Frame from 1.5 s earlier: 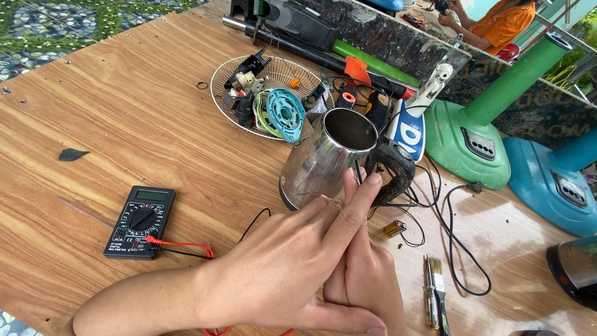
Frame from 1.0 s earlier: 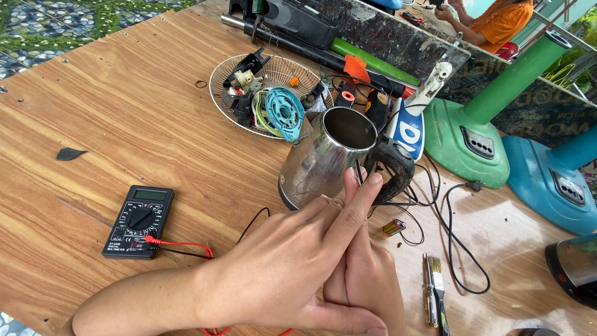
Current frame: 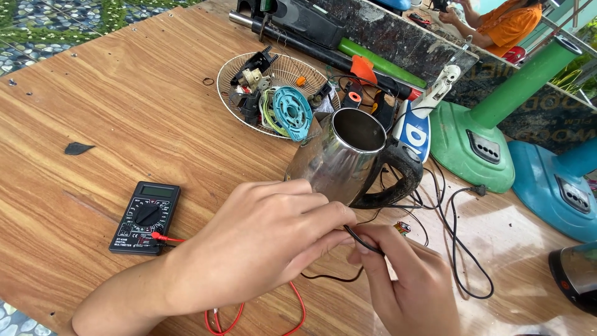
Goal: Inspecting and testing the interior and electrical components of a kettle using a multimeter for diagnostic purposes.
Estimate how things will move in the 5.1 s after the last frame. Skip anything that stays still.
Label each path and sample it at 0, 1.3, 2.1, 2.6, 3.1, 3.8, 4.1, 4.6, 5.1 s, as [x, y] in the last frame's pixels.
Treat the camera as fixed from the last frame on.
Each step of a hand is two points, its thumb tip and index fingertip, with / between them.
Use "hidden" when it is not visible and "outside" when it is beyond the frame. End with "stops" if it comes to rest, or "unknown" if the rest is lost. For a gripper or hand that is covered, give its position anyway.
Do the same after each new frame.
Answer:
black multimeter test lead: [362, 242] [386, 274] [378, 308] [379, 276] [373, 272] [367, 256] [363, 253] [337, 295] [369, 271]
left hand: [348, 240]/[343, 221] [371, 268]/[361, 250] [365, 305]/[347, 296] [376, 279]/[333, 260] [367, 273]/[325, 260] [349, 251]/[347, 243] [354, 251]/[350, 234] [370, 266]/[311, 256] [345, 238]/[352, 249]
right hand: [367, 243]/[355, 235] [395, 280]/[398, 256] [382, 307]/[370, 283] [387, 275]/[376, 264] [378, 274]/[367, 256] [385, 255]/[387, 251] [380, 258]/[372, 255] [332, 275]/[366, 258] [372, 241]/[364, 239]

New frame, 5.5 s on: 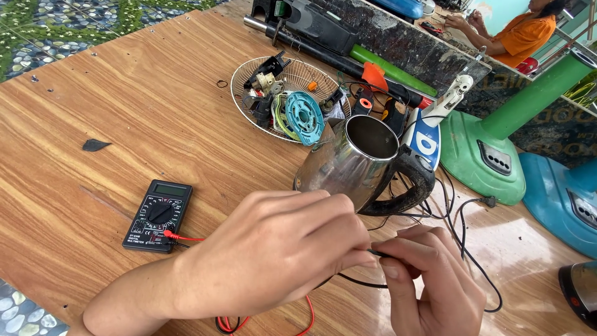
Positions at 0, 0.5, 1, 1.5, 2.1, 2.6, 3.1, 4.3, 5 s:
black multimeter test lead: [378, 255] [391, 294] [374, 324] [371, 330] [357, 329] [339, 299] [327, 292] [354, 287] [342, 272]
left hand: [373, 252]/[344, 245] [388, 275]/[328, 248] [379, 264]/[336, 254] [385, 276]/[311, 264] [344, 241]/[340, 249] [382, 256]/[343, 246] [382, 261]/[326, 252] [381, 267]/[331, 252] [359, 237]/[328, 239]
right hand: [388, 252]/[380, 246] [374, 264]/[375, 259] [373, 260]/[367, 261] [365, 270]/[386, 267] [368, 257]/[367, 253] [336, 280]/[365, 250] [348, 251]/[356, 253] [358, 259]/[370, 258] [359, 261]/[348, 249]

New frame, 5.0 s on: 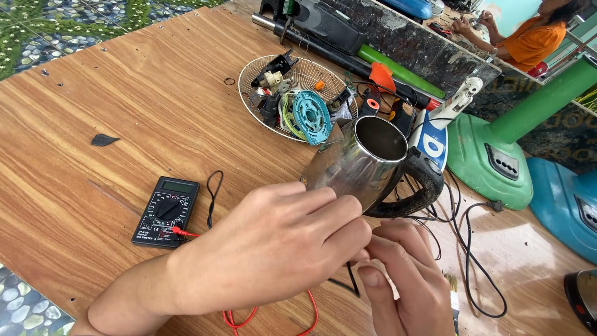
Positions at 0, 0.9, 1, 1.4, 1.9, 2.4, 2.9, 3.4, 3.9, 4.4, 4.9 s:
black multimeter test lead: [351, 275] [145, 254] [144, 249] [143, 253] [168, 212] [302, 262] [253, 203] [351, 284] [243, 214] [242, 212] [237, 204]
left hand: [369, 240]/[337, 241] [381, 255]/[323, 254] [382, 252]/[324, 250] [385, 252]/[328, 248] [382, 229]/[323, 235] [356, 204]/[315, 205] [312, 258]/[341, 253] [343, 272]/[377, 262] [371, 266]/[335, 260] [351, 243]/[340, 254] [374, 263]/[336, 249]
right hand: [368, 265]/[357, 252] [336, 276]/[344, 226] [335, 277]/[345, 230] [335, 275]/[347, 234] [330, 276]/[347, 249] [368, 250]/[368, 245] [342, 260]/[352, 225] [351, 259]/[351, 250] [337, 262]/[347, 259] [355, 261]/[365, 275] [348, 257]/[387, 285]

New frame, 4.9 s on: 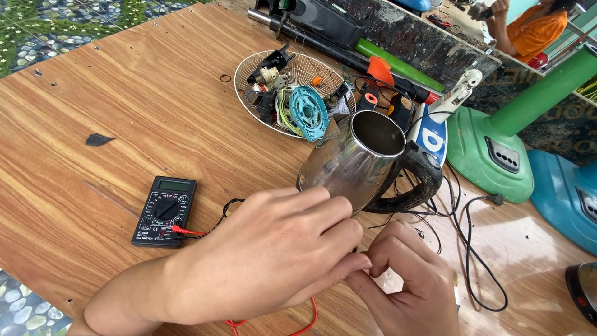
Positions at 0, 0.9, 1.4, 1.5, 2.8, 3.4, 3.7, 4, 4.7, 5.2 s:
black multimeter test lead: [231, 203] [235, 205] [235, 210] [196, 237] [240, 213] [229, 218] [194, 235] [368, 240] [347, 299] [371, 243]
left hand: [370, 261]/[332, 247] [357, 258]/[346, 259] [362, 260]/[332, 266] [383, 276]/[319, 266] [362, 272]/[344, 273] [357, 256]/[334, 264] [375, 263]/[330, 251] [348, 267]/[336, 264] [359, 273]/[340, 271] [372, 256]/[325, 250]
right hand: [345, 255]/[384, 282] [346, 269]/[357, 270] [341, 269]/[356, 271] [354, 275]/[353, 266] [348, 270]/[357, 278] [351, 279]/[361, 281] [350, 270]/[363, 273] [348, 265]/[373, 286] [356, 278]/[358, 274] [352, 258]/[365, 272]

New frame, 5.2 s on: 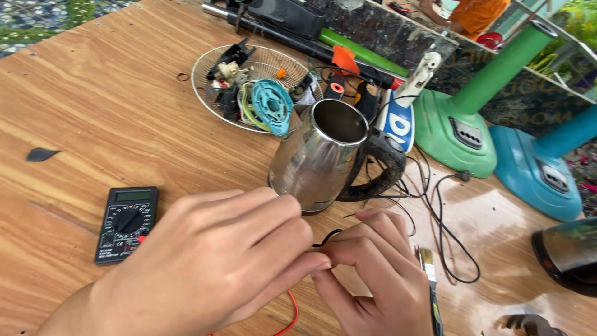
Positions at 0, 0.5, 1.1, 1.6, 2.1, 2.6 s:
black multimeter test lead: [327, 237] hidden hidden [348, 269] [342, 261] [238, 322]
left hand: [328, 252]/[279, 251] [305, 244]/[296, 253] [325, 238]/[291, 243] [332, 248]/[269, 254] [338, 248]/[272, 259] [327, 235]/[289, 247]
right hand: [311, 255]/[326, 267] [319, 255]/[320, 249] [317, 249]/[318, 247] [323, 252]/[315, 223] [309, 245]/[316, 252] [307, 267]/[317, 246]

